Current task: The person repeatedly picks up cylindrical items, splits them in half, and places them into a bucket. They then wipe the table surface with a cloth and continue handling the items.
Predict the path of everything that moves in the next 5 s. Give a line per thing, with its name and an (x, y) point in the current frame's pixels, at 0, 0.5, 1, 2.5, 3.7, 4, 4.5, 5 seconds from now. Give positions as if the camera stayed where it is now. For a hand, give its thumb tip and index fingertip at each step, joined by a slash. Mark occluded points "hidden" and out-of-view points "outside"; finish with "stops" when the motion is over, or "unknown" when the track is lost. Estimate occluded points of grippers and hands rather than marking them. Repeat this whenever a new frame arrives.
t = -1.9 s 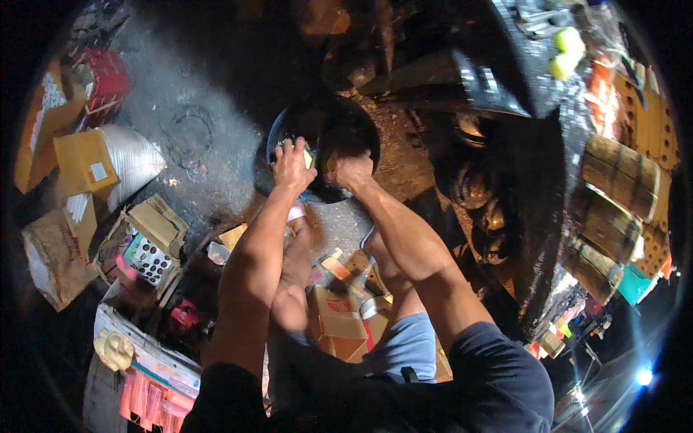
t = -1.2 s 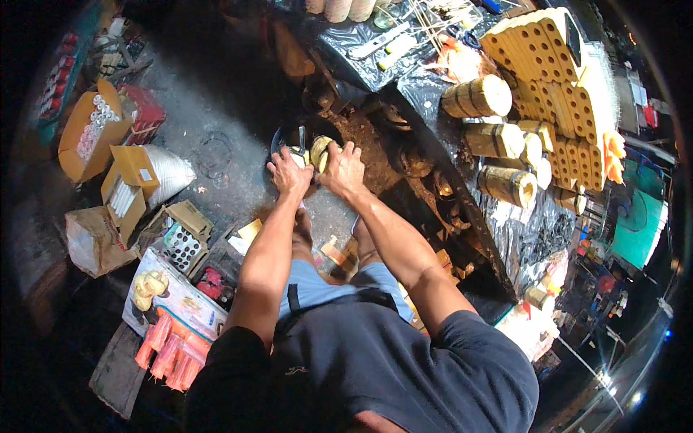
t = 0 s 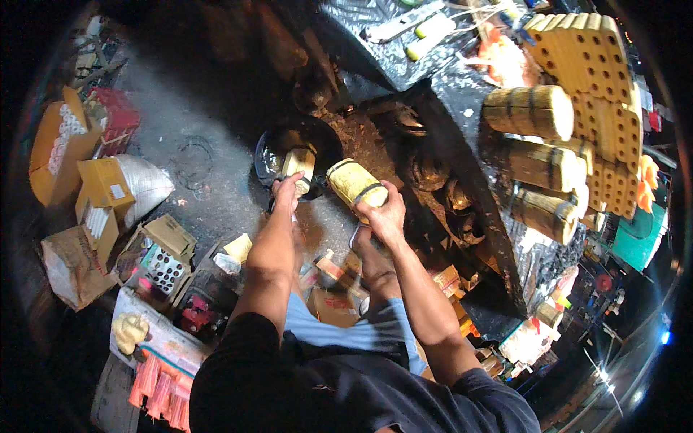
pale hexagonal banded mold: (298, 170) (306, 153) (300, 155) (516, 333) (589, 221) stops
round yellow mold with loose black strap: (356, 185) (367, 192) (356, 189) (523, 310) (586, 240) stops
left hand: (300, 171)/(291, 171) (315, 174)/(297, 163) (305, 166)/(282, 160) (490, 355)/(535, 316) (571, 267)/(582, 258) (377, 259)/(377, 243) (287, 191)/(283, 180) (300, 162)/(288, 155)
right hand: (357, 206)/(382, 181) (370, 214)/(388, 196) (355, 208)/(376, 187) (501, 332)/(539, 299) (573, 242)/(584, 243) (491, 290)/(504, 271) (342, 235)/(345, 206) (309, 156)/(308, 143)

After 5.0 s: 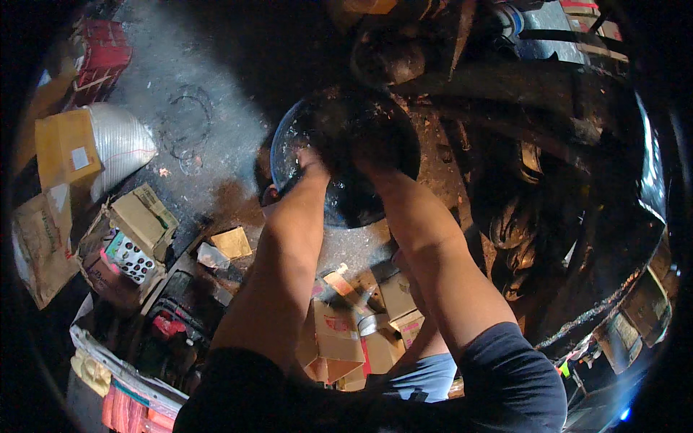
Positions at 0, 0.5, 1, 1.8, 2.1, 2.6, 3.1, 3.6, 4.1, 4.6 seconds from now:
round yellow banded mold: hidden (315, 163) (332, 218) (343, 240) (344, 234) (352, 270) (387, 329) hidden (622, 350) (610, 334)
stained round banded mold: hidden (375, 162) (391, 225) (395, 232) (396, 230) (439, 280) (458, 341) outside (610, 356) (603, 349)
left hand: (335, 151)/(318, 136) (331, 186)/(322, 156) (343, 243)/(325, 199) (351, 259)/(332, 221) (353, 255)/(338, 220) (353, 288)/(333, 246) (353, 306)/(346, 252) outside (612, 352)/(629, 337) (599, 334)/(617, 322)
right hand: (351, 147)/(352, 128) (355, 174)/(361, 147) (377, 242)/(397, 192) (374, 251)/(380, 213) (369, 250)/(376, 215) (391, 284)/(421, 242) (408, 305)/(428, 274) outside/(574, 413) (600, 342)/(607, 336) (592, 336)/(600, 328)

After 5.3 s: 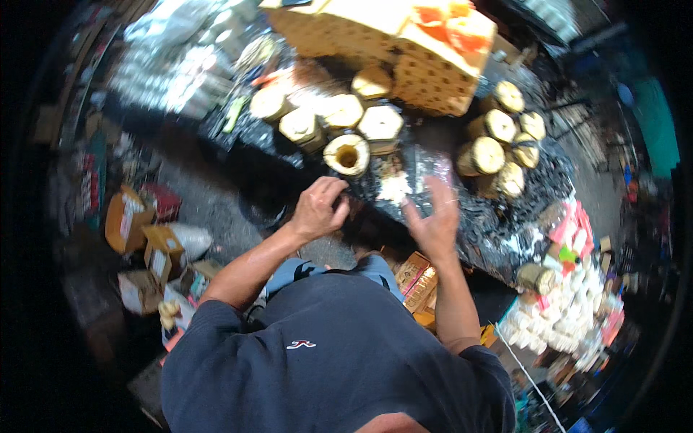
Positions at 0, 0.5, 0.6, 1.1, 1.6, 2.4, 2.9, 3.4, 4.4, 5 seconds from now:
small angular yellow mold: hidden hidden hidden hidden (263, 194) (265, 206) (271, 208) (263, 208) (271, 227) (563, 148)
left hand: (346, 203)/(345, 187) (271, 229)/(265, 219) (271, 218)/(265, 208) (275, 188)/(268, 183) (268, 196)/(256, 187) (261, 214)/(258, 215) (265, 203)/(271, 208) (262, 212)/(275, 211) (241, 196)/(236, 199) (299, 213)/(286, 201)
right hand: (409, 203)/(426, 181) (287, 237)/(289, 221) (290, 235)/(296, 221) (311, 242)/(316, 230) (267, 218)/(275, 205) (260, 207)/(269, 197) (266, 210)/(272, 200) (259, 223)/(266, 206) (275, 254)/(286, 213) (558, 153)/(578, 145)

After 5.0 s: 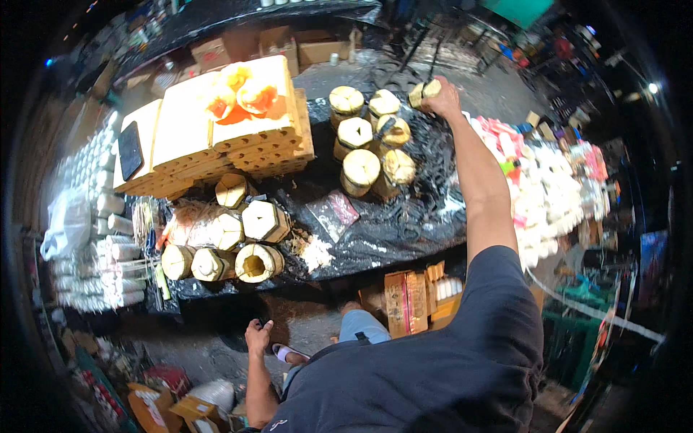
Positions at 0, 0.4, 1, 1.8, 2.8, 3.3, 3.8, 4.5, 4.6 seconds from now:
small angular yellow mold: (426, 94) (410, 99) (399, 106) (399, 106) (399, 106) hidden hidden hidden hidden
large open-ended banded mold: (258, 263) (258, 263) (259, 267) (282, 262) (297, 298) (238, 335) (250, 311) hidden hidden
round wooden mold with two bands: (179, 261) (179, 261) (179, 261) (179, 261) (174, 278) (227, 343) (239, 324) hidden hidden
left hand: (270, 322)/(255, 320) (275, 305)/(254, 300) (286, 272)/(243, 265) (274, 284)/(249, 268) (181, 297)/(158, 268) (239, 349)/(219, 339) (246, 325)/(238, 318) (251, 310)/(246, 305) (252, 313)/(248, 307)
right hand: (423, 103)/(436, 79) (405, 108)/(408, 84) (369, 160)/(372, 137) (314, 284)/(305, 236) (332, 307)/(315, 272) (244, 335)/(251, 330) (249, 312)/(251, 307) (255, 307)/(251, 301) (253, 308)/(249, 301)

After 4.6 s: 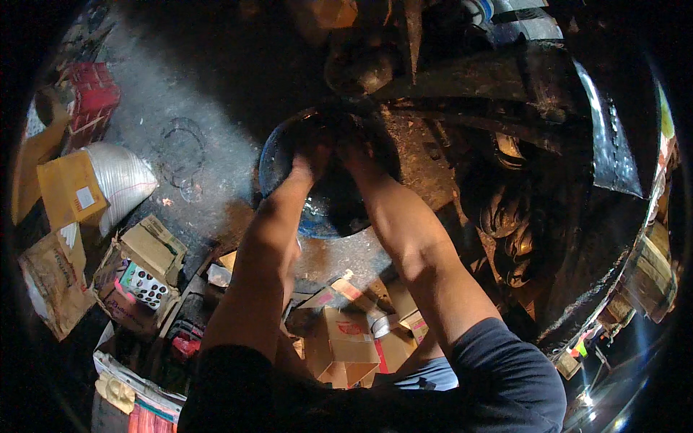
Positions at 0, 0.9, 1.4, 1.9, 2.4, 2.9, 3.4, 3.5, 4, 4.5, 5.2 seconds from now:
hexagonal wooden banded mold: (654, 279) (654, 279) (650, 337) (295, 248) (310, 186) (311, 173) hidden hidden hidden hidden hidden
white-topped hexagonal mold: (643, 291) (643, 291) (643, 295) (619, 368) (356, 196) (350, 173) hidden hidden hidden hidden hidden
yellow hexagonal banded mold: (652, 270) (652, 270) (652, 270) (652, 270) (652, 270) (652, 270) (652, 270) (652, 270) (652, 271) (576, 405) (240, 286)
angular tan banded mold: (663, 247) (663, 247) (663, 247) (663, 247) (663, 247) (663, 247) (663, 247) (663, 247) (664, 244) (661, 286) (337, 179)
left hand: (323, 149)/(325, 134) (625, 331)/(662, 301) unknown
right hand: (330, 143)/(333, 129) (610, 331)/(628, 314) (637, 300)/(655, 288) (602, 388)/(642, 352) (347, 220)/(354, 172) (336, 182)/(339, 173) (415, 285)/(429, 258) (488, 329)/(510, 303) (654, 250)/(655, 243) (656, 281)/(664, 285) (327, 178)/(351, 153)

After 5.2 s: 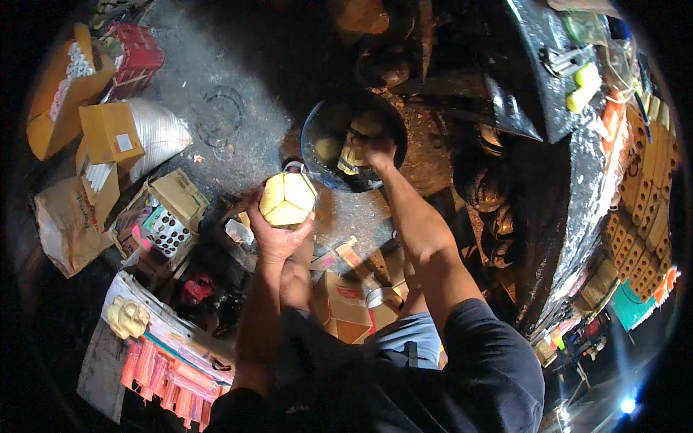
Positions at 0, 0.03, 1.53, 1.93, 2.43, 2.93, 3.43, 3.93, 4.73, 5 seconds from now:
yellow hexagonal banded mold: (287, 199) (288, 197) (365, 132) (366, 120) hidden hidden hidden hidden hidden hidden
angular tan banded mold: (358, 146) (357, 146) (364, 162) hidden hidden hidden hidden hidden hidden hidden
pale round banded mold: (545, 352) (545, 352) (545, 352) (545, 352) (545, 352) (545, 352) (539, 345) (536, 359) (367, 151) (364, 162)
left hand: (311, 215)/(261, 189) (312, 215)/(263, 187) (350, 134)/(347, 126) (334, 151)/(334, 139) (335, 165)/(331, 146) (331, 200)/(334, 171) (388, 206)/(381, 180) (366, 233)/(354, 212) (354, 160)/(335, 149) (359, 167)/(341, 154)
right hand: (351, 144)/(370, 129) (349, 141)/(368, 126) (351, 152)/(377, 120) (355, 140)/(379, 115) (361, 132)/(377, 115) (512, 299)/(524, 286) (538, 340)/(533, 360) (526, 366)/(539, 359) (350, 166)/(381, 142) (349, 174)/(381, 151)

